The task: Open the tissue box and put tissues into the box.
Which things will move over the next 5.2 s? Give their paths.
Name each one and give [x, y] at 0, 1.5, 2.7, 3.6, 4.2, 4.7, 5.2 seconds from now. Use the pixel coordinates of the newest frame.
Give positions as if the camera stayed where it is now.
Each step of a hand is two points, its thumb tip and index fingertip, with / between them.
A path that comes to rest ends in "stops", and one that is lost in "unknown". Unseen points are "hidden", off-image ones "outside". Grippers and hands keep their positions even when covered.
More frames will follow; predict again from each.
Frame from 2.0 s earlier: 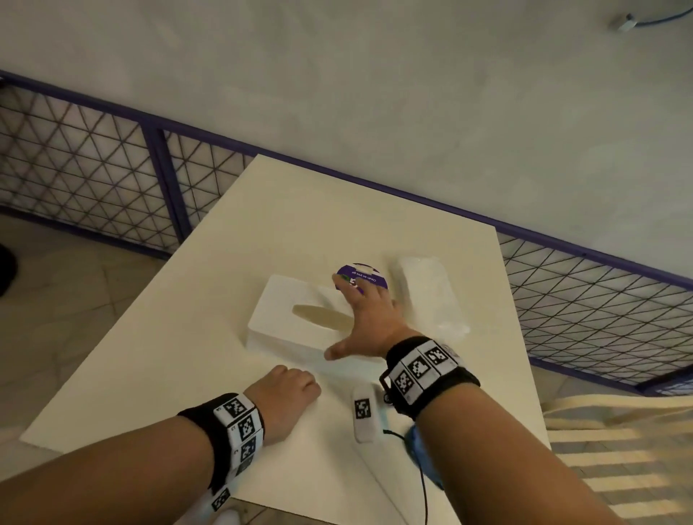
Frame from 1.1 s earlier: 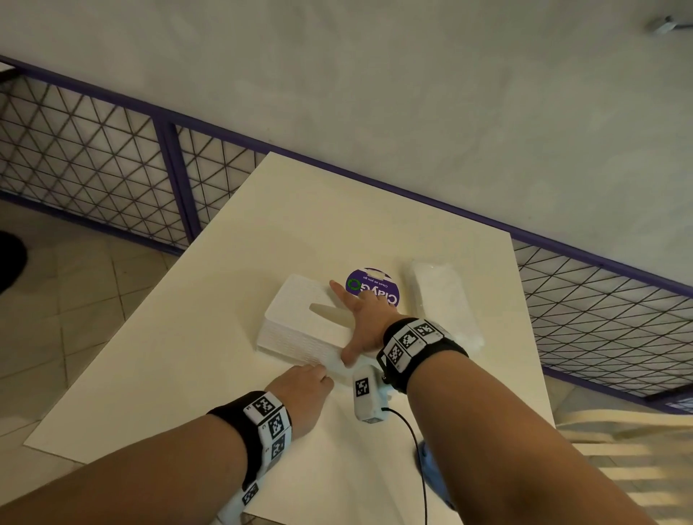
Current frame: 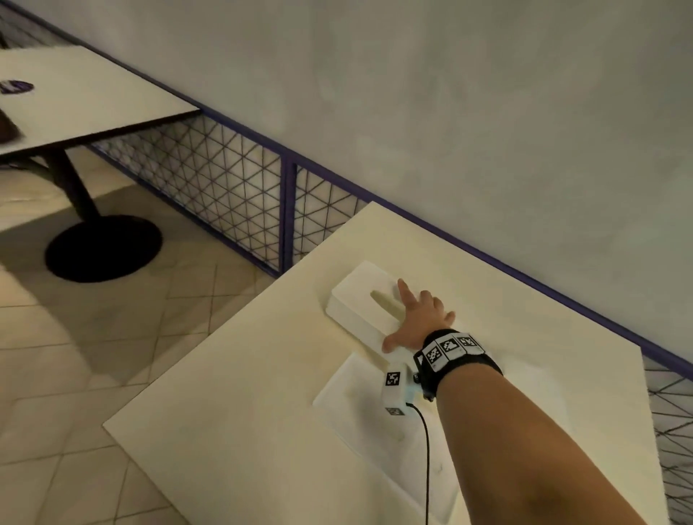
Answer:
clear plastic bag: [538, 395] hidden [244, 438] [258, 449] [250, 452] [269, 447] [254, 451]
stack of white tissues: hidden hidden hidden hidden hidden [306, 480] [319, 489]

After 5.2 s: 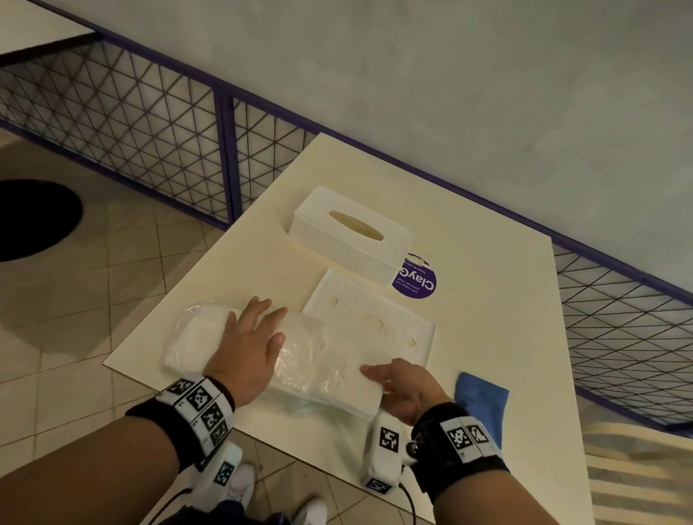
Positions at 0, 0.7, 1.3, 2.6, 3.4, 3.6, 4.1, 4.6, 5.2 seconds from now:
clear plastic bag: [260, 355] [218, 333] [208, 326] [208, 326] [216, 336] [216, 339] [221, 338] [227, 341] [222, 344]
stack of white tissues: [325, 366] [418, 353] [391, 380] [373, 316] stops
stack of white tissues: hidden hidden hidden hidden hidden hidden hidden [275, 345] [261, 344]
left hand: [279, 333]/[284, 308] [291, 320]/[277, 286] [340, 372]/[357, 342] [317, 279]/[313, 252] [229, 320]/[230, 299] [228, 319]/[230, 298] [224, 314]/[227, 297] [228, 314]/[228, 298] [232, 315]/[232, 298]
right hand: [360, 376]/[364, 367] [450, 352]/[448, 335] [419, 413]/[426, 391] [414, 334]/[419, 319] [268, 324]/[276, 309] [279, 321]/[282, 311] [289, 312]/[295, 308] [301, 323]/[323, 322] [280, 339]/[298, 341]

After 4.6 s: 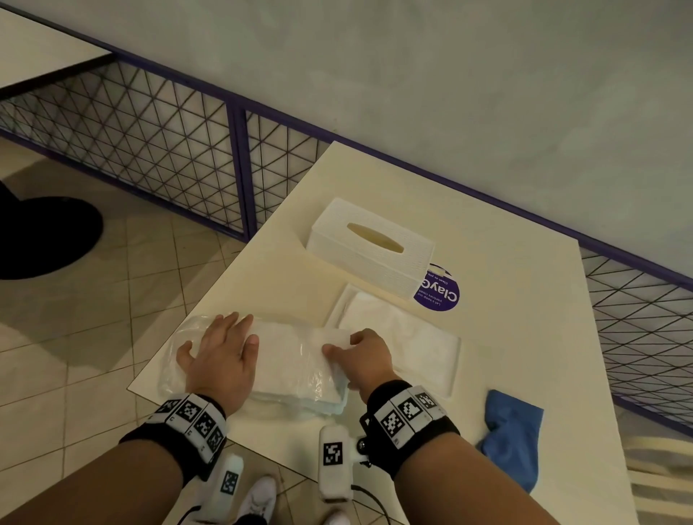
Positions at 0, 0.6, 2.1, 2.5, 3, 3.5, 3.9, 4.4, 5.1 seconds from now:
clear plastic bag: [249, 363] [245, 367] [248, 364] [248, 365] [262, 357] stops
stack of white tissues: [298, 366] [284, 367] [337, 367] [374, 370] [461, 340] [434, 404] [435, 345] [410, 329] [433, 339]
left hand: [250, 336]/[249, 318] [254, 337]/[253, 318] [280, 350]/[278, 323] [305, 354]/[297, 331] [364, 296]/[396, 318] [372, 388]/[391, 372] [386, 316]/[377, 286] [360, 330]/[376, 313] [298, 310]/[304, 301]
right hand: [323, 343]/[346, 340] [303, 362]/[322, 363] [364, 359]/[362, 372] [406, 370]/[412, 337] [507, 356]/[510, 299] [468, 441]/[467, 408] [466, 363]/[487, 335] [418, 356]/[413, 336] [372, 342]/[356, 331]

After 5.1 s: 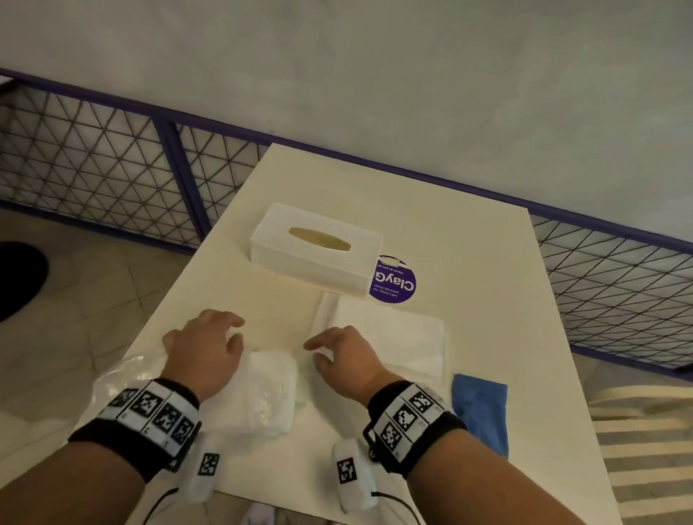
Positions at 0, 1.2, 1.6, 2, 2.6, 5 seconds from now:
clear plastic bag: [195, 395] [180, 401] [186, 408] [185, 409] [182, 382] [182, 382]
stack of white tissues: [244, 392] [240, 392] [257, 388] [262, 404] [384, 390] hidden
left hand: [240, 331]/[246, 319] [193, 383]/[190, 355] [194, 386]/[191, 357] [196, 386]/[192, 358] [321, 399]/[301, 314] unknown
right hand: [323, 351]/[307, 341] [251, 362]/[271, 344] [280, 370]/[296, 359] [285, 397]/[297, 392] [438, 384]/[436, 367] unknown

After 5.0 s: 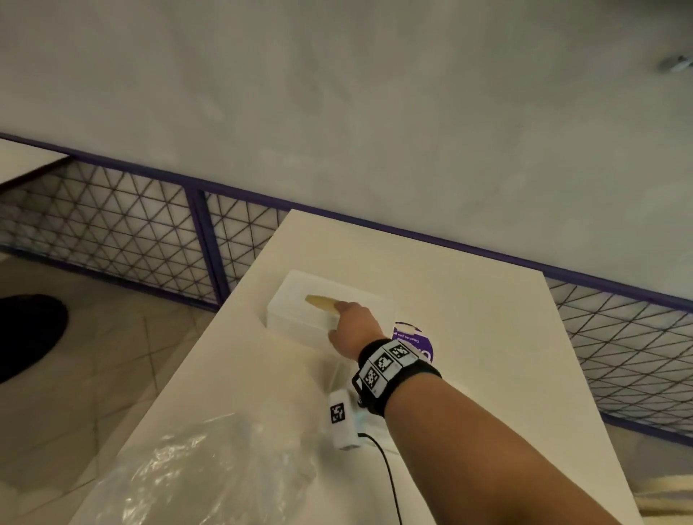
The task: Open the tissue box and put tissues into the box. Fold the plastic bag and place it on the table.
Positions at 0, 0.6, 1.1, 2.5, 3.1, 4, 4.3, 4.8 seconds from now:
white tissue box cover with oval slot: hidden hidden hidden [405, 409] [402, 404] [402, 400] [403, 398] [403, 373]
stack of white tissues: hidden [401, 414] [401, 414] [401, 414] [401, 414] [404, 390] [410, 387] [408, 361]

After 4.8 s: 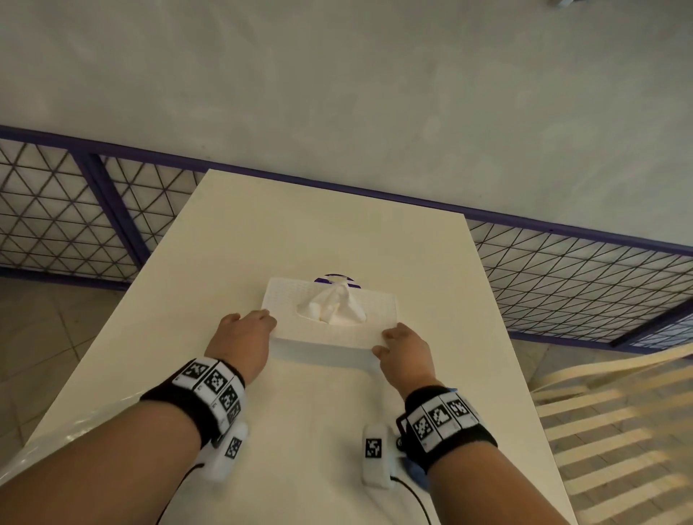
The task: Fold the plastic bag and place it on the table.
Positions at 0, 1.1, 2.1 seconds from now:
clear plastic bag: [60, 444] [97, 470] [299, 389]
left hand: [257, 332]/[275, 319] [92, 442]/[70, 436] [267, 371]/[267, 361]
right hand: [378, 346]/[385, 335] [131, 461]/[166, 455] [360, 368]/[346, 358]

